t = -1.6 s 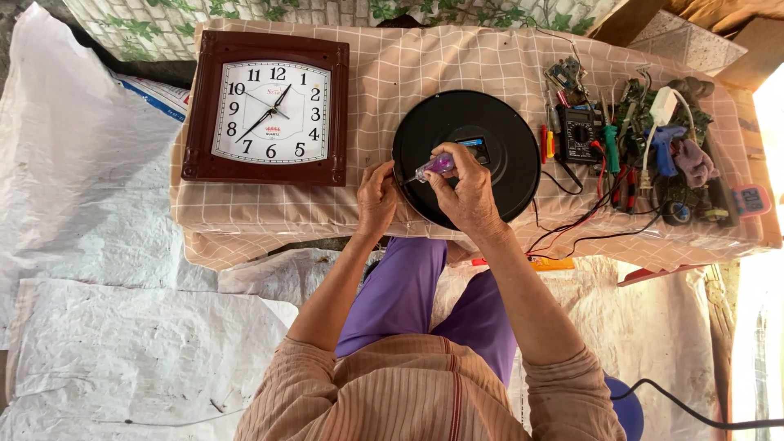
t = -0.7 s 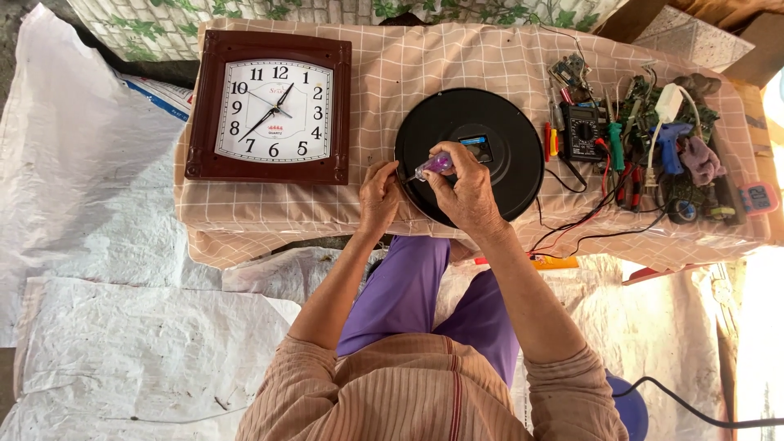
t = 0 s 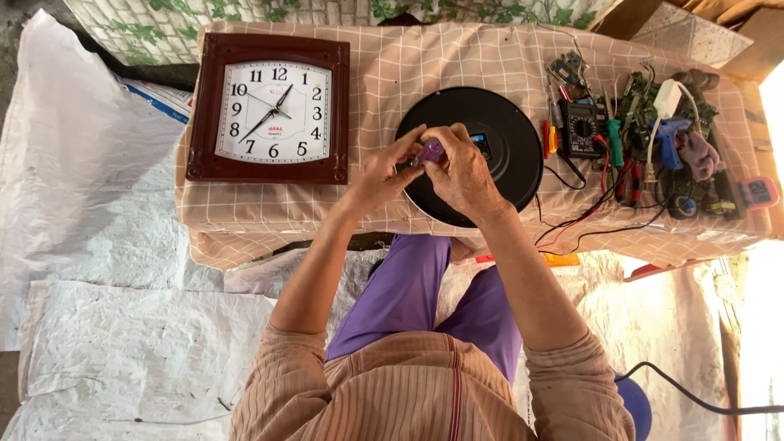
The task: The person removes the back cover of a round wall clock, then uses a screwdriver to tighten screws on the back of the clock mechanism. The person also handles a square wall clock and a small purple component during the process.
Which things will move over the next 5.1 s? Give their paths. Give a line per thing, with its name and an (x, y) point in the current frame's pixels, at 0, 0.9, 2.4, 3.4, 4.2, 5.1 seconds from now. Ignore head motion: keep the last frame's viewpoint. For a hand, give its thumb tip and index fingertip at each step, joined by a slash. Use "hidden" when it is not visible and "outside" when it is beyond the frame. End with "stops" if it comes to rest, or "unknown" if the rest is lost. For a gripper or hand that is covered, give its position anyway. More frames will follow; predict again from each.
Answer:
left hand: (429, 172)/(426, 127) (425, 166)/(421, 147) (428, 170)/(423, 148) (432, 162)/(428, 149) stops
right hand: (431, 162)/(425, 137) (412, 154)/(411, 133) (416, 156)/(405, 138) (424, 154)/(426, 130) (423, 158)/(420, 127) (418, 157)/(413, 133)

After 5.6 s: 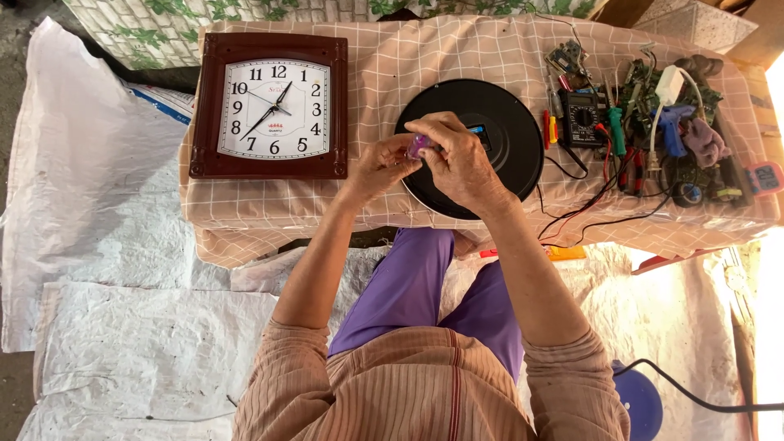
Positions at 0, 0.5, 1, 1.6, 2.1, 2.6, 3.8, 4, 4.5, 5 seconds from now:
left hand: (429, 167)/(429, 147) (430, 162)/(424, 146) (429, 167)/(425, 150) (428, 161)/(422, 147) (433, 171)/(425, 148) (425, 167)/(423, 150) (434, 173)/(430, 154) (415, 173)/(408, 133) (379, 202)/(378, 184) (382, 196)/(379, 177)
right hand: (419, 150)/(407, 124) (421, 147)/(419, 122) (414, 155)/(406, 127) (420, 156)/(420, 127) (418, 156)/(411, 129) (420, 155)/(408, 125) (427, 166)/(416, 139) (430, 163)/(423, 137) (413, 146)/(414, 127) (418, 149)/(422, 133)

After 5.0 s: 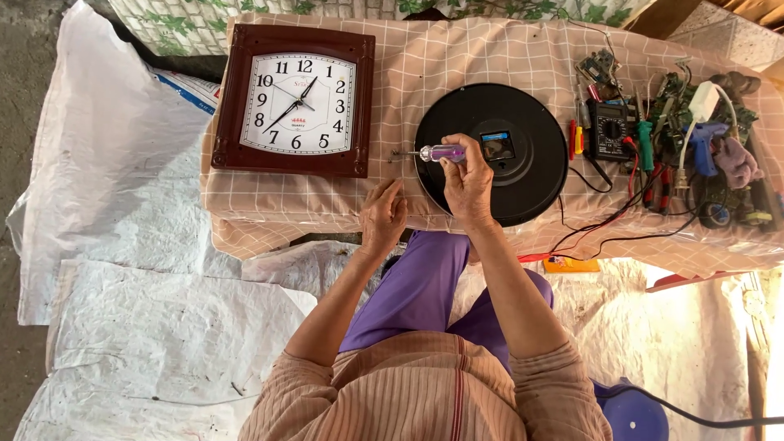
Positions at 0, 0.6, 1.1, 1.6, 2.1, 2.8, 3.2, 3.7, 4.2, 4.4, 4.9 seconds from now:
purple-handled screwdriver: (437, 153) (432, 165) (435, 166) (496, 165) (575, 232) (562, 222) (566, 219) (538, 248) (538, 243) (540, 240) (562, 227)
left hand: (401, 198)/(400, 178) (405, 190)/(405, 164) (399, 188)/(403, 140) (400, 187)/(400, 143) (427, 150)/(425, 122) (508, 250)/(506, 230) (452, 199)/(455, 194) (383, 142)/(392, 143) (438, 129)/(427, 113) (434, 131)/(428, 115) (442, 133)/(433, 122)
right hand: (442, 154)/(448, 138) (435, 173)/(431, 155) (438, 174)/(437, 157) (507, 169)/(516, 152) (614, 207)/(608, 201) (603, 204)/(599, 198) (601, 201)/(598, 196) (555, 213)/(559, 220) (542, 208)/(548, 209) (541, 207)/(546, 208) (565, 191)/(571, 191)

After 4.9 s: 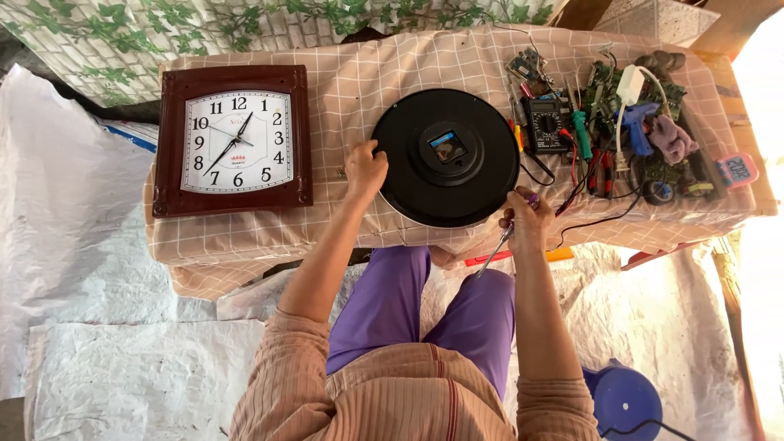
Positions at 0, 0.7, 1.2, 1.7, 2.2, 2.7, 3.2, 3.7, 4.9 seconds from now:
purple-handled screwdriver: (511, 227) (525, 185) (488, 133) (384, 103) (373, 98) (374, 98) (373, 98) (376, 96) (368, 96)
left hand: (382, 152)/(374, 141) (418, 216)/(389, 186) (381, 182)/(365, 150) (388, 141)/(389, 121) (381, 127)/(378, 132) (384, 128)/(379, 133) (379, 126)/(374, 134) (381, 126)/(364, 136) (384, 117)/(375, 88)
right hand: (507, 192)/(515, 191) (510, 157)/(518, 153) (487, 99)/(499, 79) (370, 90)/(379, 83) (357, 87)/(365, 81) (358, 89)/(365, 84) (359, 88)/(365, 83) (367, 94)/(369, 75) (366, 100)/(366, 80)

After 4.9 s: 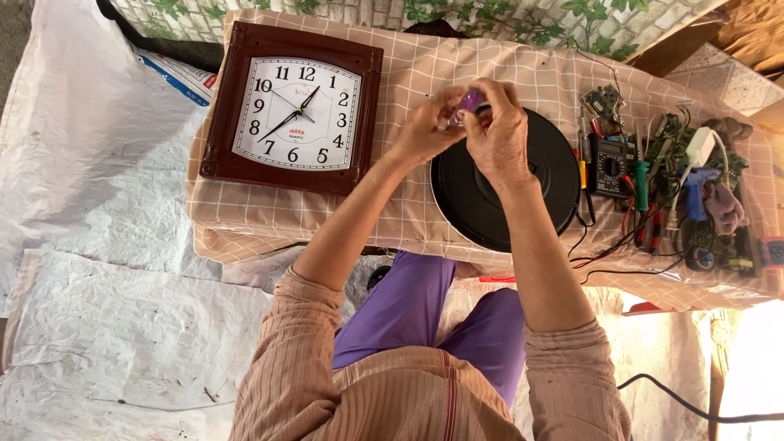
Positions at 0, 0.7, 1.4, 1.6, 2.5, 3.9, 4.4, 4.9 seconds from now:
purple-handled screwdriver: (467, 104) (469, 105) (469, 117) (473, 116) (469, 122) (466, 122) (458, 125) (454, 137)
left hand: (470, 128)/(470, 96) (470, 125)/(472, 108) (468, 131)/(477, 111) (475, 131)/(463, 123) (476, 135)/(473, 116) (464, 134)/(462, 129) (467, 136)/(464, 126) (456, 150)/(453, 136)
right hand: (463, 108)/(470, 87) (467, 111)/(474, 79) (489, 118)/(464, 99) (467, 118)/(478, 97) (477, 123)/(467, 101) (461, 123)/(469, 103) (465, 128)/(452, 106) (464, 143)/(450, 120)

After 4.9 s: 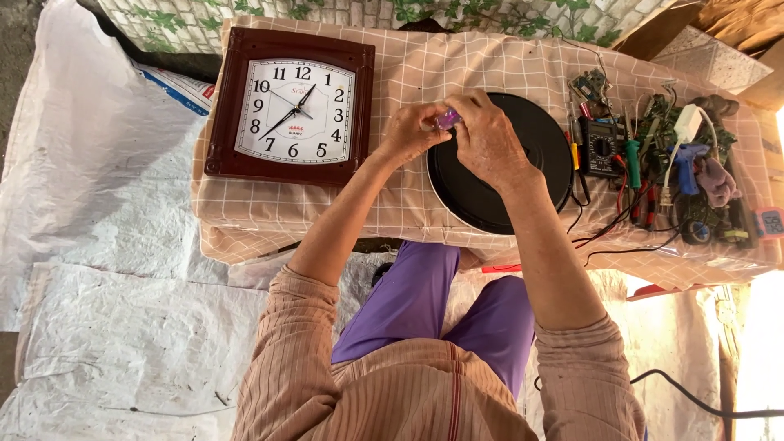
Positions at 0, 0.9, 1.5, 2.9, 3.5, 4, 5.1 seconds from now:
purple-handled screwdriver: (447, 120) (527, 149) (543, 178) (603, 199) (472, 216) (584, 234) (603, 217)
left hand: (450, 135)/(447, 123) (444, 123)/(436, 118) (441, 130)/(435, 131) (444, 189)/(445, 169) (442, 199)/(443, 183) stops
right hand: (457, 125)/(442, 103) (541, 159)/(545, 152) (559, 190)/(562, 183) (627, 217)/(617, 217) (487, 222)/(489, 215) (602, 253)/(600, 249) (614, 226)/(615, 224)

